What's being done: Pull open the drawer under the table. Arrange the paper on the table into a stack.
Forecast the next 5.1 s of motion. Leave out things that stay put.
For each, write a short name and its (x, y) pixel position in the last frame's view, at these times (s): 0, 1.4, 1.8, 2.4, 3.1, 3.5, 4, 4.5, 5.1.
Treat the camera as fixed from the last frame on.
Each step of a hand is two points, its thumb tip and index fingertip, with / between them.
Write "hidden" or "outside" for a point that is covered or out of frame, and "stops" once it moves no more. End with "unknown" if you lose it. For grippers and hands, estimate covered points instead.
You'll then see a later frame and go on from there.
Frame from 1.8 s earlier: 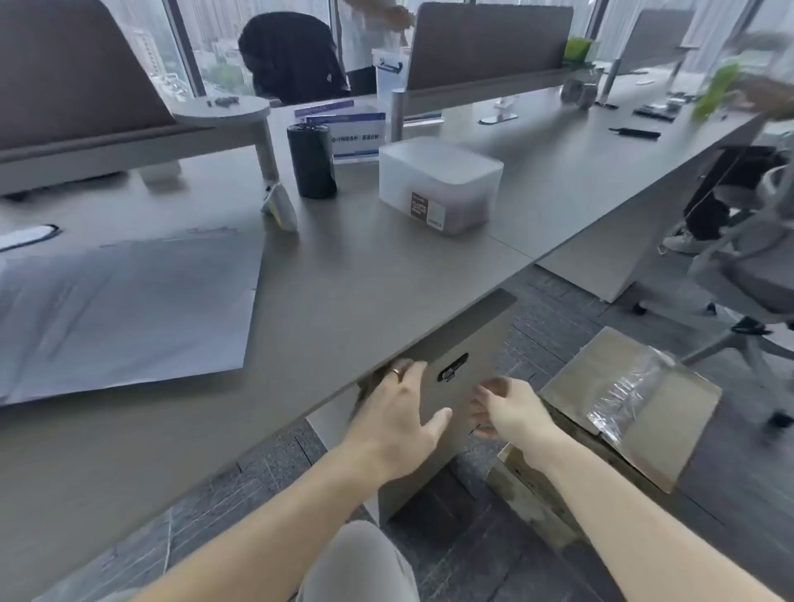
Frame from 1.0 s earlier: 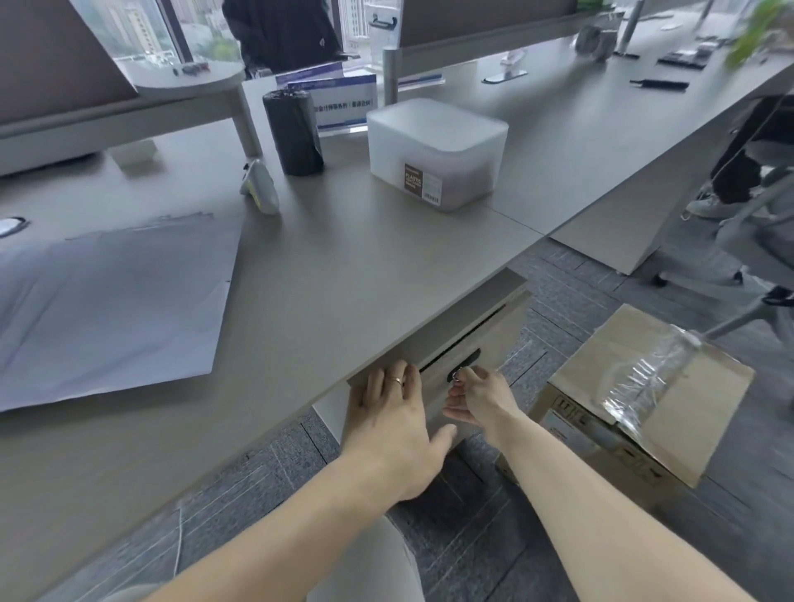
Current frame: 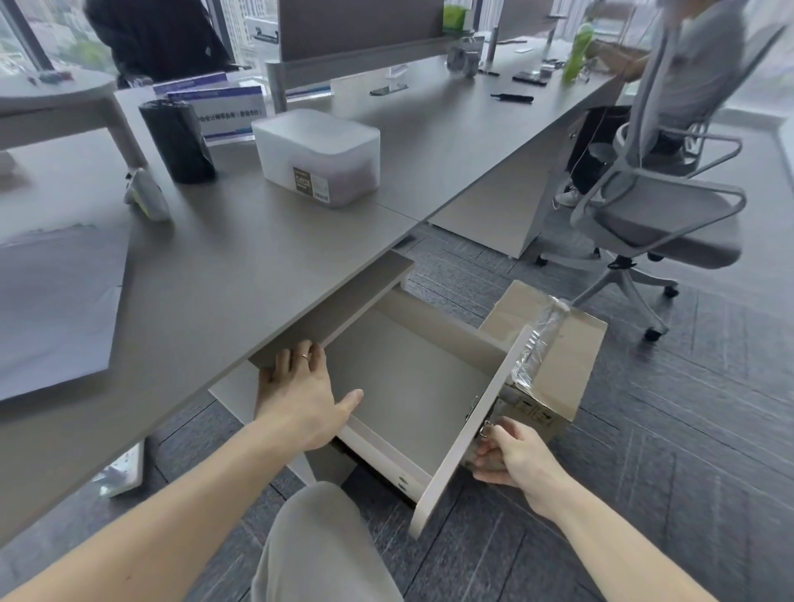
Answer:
grey desk drawer: (428, 400) (399, 429) stops
stack of white paper sheets: (52, 308) outside outside outside outside hidden outside outside outside
left hand: (359, 385)/(313, 343) outside outside outside outside unknown
right hand: (486, 429)/(478, 439) (73, 283)/(131, 268) outside/(39, 272) outside outside outside outside outside outside

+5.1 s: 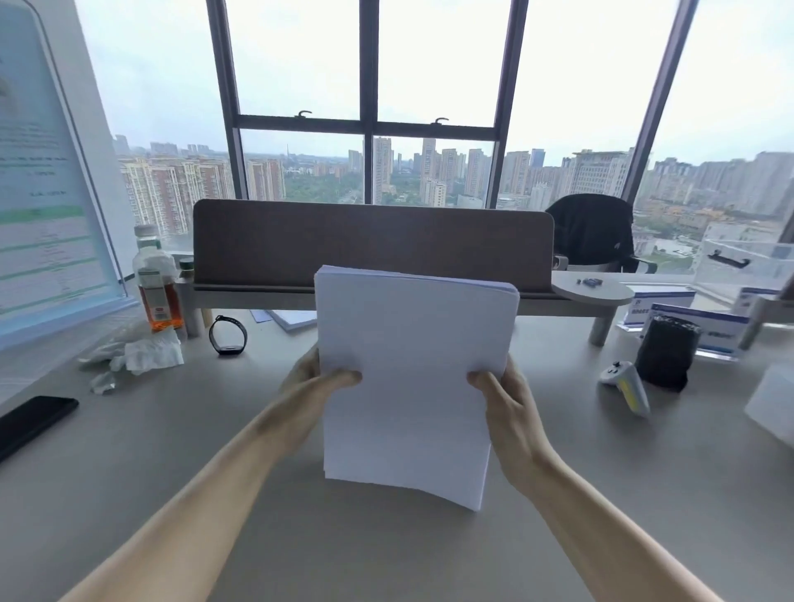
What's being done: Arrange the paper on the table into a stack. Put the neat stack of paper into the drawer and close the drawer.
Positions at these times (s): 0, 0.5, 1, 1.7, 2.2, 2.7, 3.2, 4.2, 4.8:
stack of white paper sheets: (412, 382) (407, 379) (404, 378) (610, 382) outside hidden outside outside outside
left hand: (358, 372)/(362, 339) (335, 400)/(345, 375) (337, 412)/(352, 375) (514, 398)/(535, 377) outside outside outside outside outside
right hand: (476, 383)/(461, 353) (464, 400)/(455, 363) (466, 416)/(456, 385) (684, 428)/(670, 395) outside unknown

